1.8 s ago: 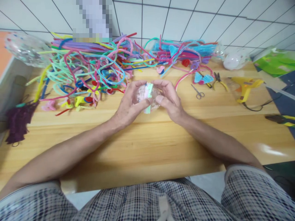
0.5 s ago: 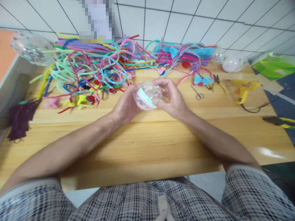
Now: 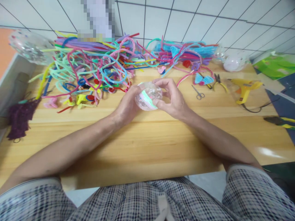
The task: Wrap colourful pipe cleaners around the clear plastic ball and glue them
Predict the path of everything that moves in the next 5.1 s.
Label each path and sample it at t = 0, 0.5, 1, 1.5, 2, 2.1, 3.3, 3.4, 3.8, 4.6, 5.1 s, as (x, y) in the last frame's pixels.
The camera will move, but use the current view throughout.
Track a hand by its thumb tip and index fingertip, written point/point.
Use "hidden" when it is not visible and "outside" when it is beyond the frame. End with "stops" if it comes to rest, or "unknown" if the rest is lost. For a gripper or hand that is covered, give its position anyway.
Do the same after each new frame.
left hand: (147, 85)/(152, 89) (145, 85)/(153, 85) (144, 82)/(151, 87) (147, 87)/(142, 82) (151, 93)/(143, 84) (151, 94)/(143, 84) (151, 96)/(145, 86) (151, 96)/(144, 86) (150, 95)/(145, 86) (143, 82)/(143, 85) (146, 85)/(144, 91)
right hand: (150, 104)/(154, 88) (152, 103)/(154, 87) (152, 107)/(152, 85) (150, 105)/(155, 88) (152, 104)/(155, 90) (152, 104)/(155, 90) (155, 104)/(153, 91) (156, 104)/(154, 91) (155, 105)/(153, 91) (151, 104)/(152, 82) (145, 113)/(143, 95)

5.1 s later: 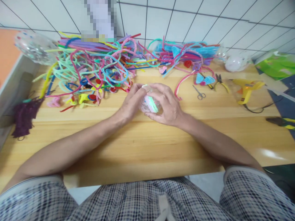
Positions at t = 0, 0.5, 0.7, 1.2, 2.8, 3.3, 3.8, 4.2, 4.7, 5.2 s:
yellow hot glue gun: (248, 88) (248, 88) (248, 88) (248, 88) (248, 88) (234, 93) (213, 100) (188, 122) stops
left hand: (147, 85)/(145, 91) (159, 111)/(152, 88) (157, 108)/(152, 86) (153, 100)/(147, 83) (154, 111)/(148, 84) (155, 112)/(149, 86) (158, 115)/(148, 85) (160, 119)/(149, 87) (159, 118)/(148, 87) (157, 119)/(149, 87)
right hand: (146, 113)/(144, 95) (147, 109)/(149, 89) (147, 109)/(149, 89) (153, 108)/(148, 86) unknown

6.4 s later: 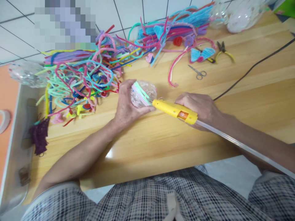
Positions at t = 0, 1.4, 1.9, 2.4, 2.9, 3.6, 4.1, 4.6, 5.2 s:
yellow hot glue gun: (176, 112) (285, 37) (280, 42) (274, 49) stops
left hand: (153, 116)/(135, 81) (152, 108)/(133, 81) (153, 109)/(134, 81) unknown
right hand: (173, 109)/(172, 108) (262, 47)/(269, 47) unknown

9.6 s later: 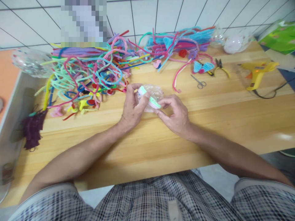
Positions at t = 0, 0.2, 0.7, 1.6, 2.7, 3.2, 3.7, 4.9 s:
left hand: (149, 93)/(142, 89) (149, 94)/(142, 88) (149, 93)/(142, 88) (146, 94)/(141, 88) (150, 96)/(142, 88) (149, 95)/(142, 87) (149, 96)/(143, 87) (158, 105)/(154, 90)
right hand: (156, 109)/(157, 105) (156, 109)/(157, 106) (156, 109)/(158, 105) (154, 109)/(158, 104) (156, 111)/(157, 109) (156, 111)/(157, 109) (157, 111)/(157, 109) (152, 100)/(157, 93)

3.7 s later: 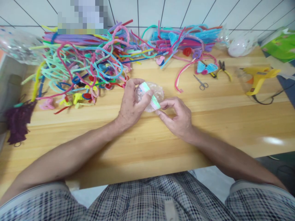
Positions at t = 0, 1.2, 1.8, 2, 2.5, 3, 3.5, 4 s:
small metal scissors: (201, 83) (201, 83) (201, 83) (201, 83) (201, 83) (200, 83) (200, 86) (191, 92)
left hand: (151, 93)/(144, 84) (160, 104)/(157, 88) (159, 98)/(153, 86) (158, 98)/(151, 85) (155, 91)/(148, 84) (156, 93)/(148, 84) stops
right hand: (157, 110)/(159, 108) (154, 98)/(159, 91) (167, 96)/(170, 94) (169, 100)/(170, 101) (177, 91)/(180, 97) (201, 82)/(204, 82) (199, 85)/(205, 89) (185, 94)/(192, 95)

